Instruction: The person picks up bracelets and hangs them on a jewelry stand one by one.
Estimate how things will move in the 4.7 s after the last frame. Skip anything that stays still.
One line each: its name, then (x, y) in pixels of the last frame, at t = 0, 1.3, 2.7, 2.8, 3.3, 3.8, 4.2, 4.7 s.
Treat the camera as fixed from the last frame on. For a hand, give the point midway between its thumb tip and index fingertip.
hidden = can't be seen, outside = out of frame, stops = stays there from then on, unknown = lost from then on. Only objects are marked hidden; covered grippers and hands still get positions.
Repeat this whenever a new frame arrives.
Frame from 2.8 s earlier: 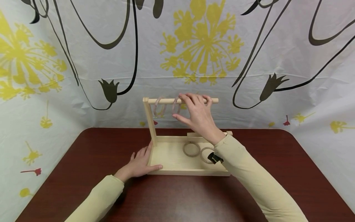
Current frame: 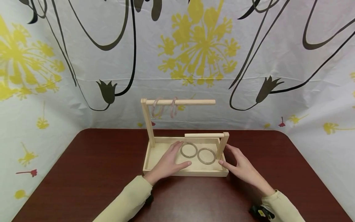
pale pink translucent bangle: (189, 150) (189, 150) (179, 154) (179, 155) (179, 154) (178, 155) (175, 155) (172, 158)
left hand: (191, 152) (191, 152) (180, 155) (181, 154) (184, 155) (184, 154) (180, 155) (179, 159)
right hand: (226, 153) (223, 160) stops

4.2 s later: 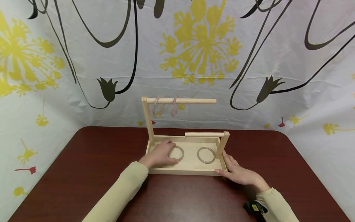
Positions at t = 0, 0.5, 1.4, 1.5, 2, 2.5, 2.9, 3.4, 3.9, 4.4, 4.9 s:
pale pink translucent bangle: (175, 154) (172, 156) (176, 153) (176, 152) (177, 151) (178, 145) (181, 141) (186, 138) (191, 138) (195, 138) (199, 137)
left hand: (180, 154) (179, 158) (182, 153) (183, 152) (183, 148) (183, 142) (186, 139) (191, 136) (195, 137) (199, 136) (202, 135)

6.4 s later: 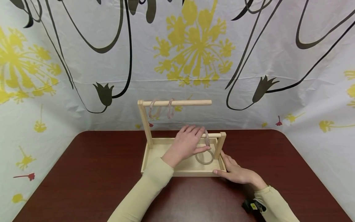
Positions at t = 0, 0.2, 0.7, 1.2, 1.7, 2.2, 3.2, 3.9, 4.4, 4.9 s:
left hand: (210, 138) (212, 138) (212, 138) (212, 139) (208, 137) (196, 135) (199, 148) (207, 154) (212, 156) (210, 158)

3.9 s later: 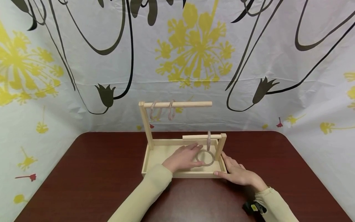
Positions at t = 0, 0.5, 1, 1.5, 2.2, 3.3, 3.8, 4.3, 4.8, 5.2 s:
pale pink translucent bangle: (205, 158) (205, 158) (205, 159) (201, 160) (190, 160) (179, 158) (178, 159) (176, 160) (178, 158) (178, 155)
left hand: (207, 155) (212, 157) (211, 159) (203, 160) (192, 161) (184, 158) (184, 158) (183, 159) (185, 156) (185, 153)

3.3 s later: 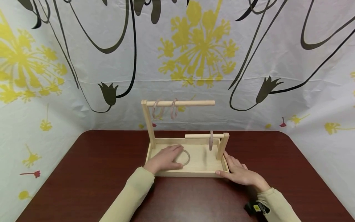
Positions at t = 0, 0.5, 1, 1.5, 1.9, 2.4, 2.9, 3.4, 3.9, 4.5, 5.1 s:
pale pink translucent bangle: (181, 157) (180, 158) (178, 159) (180, 157) (180, 154) (179, 152) (179, 150) (181, 142) (182, 138) (187, 140) (191, 142)
left hand: (186, 157) (186, 157) (185, 158) (187, 155) (187, 152) (186, 150) (184, 148) (186, 142) (187, 137) (192, 138) (196, 141)

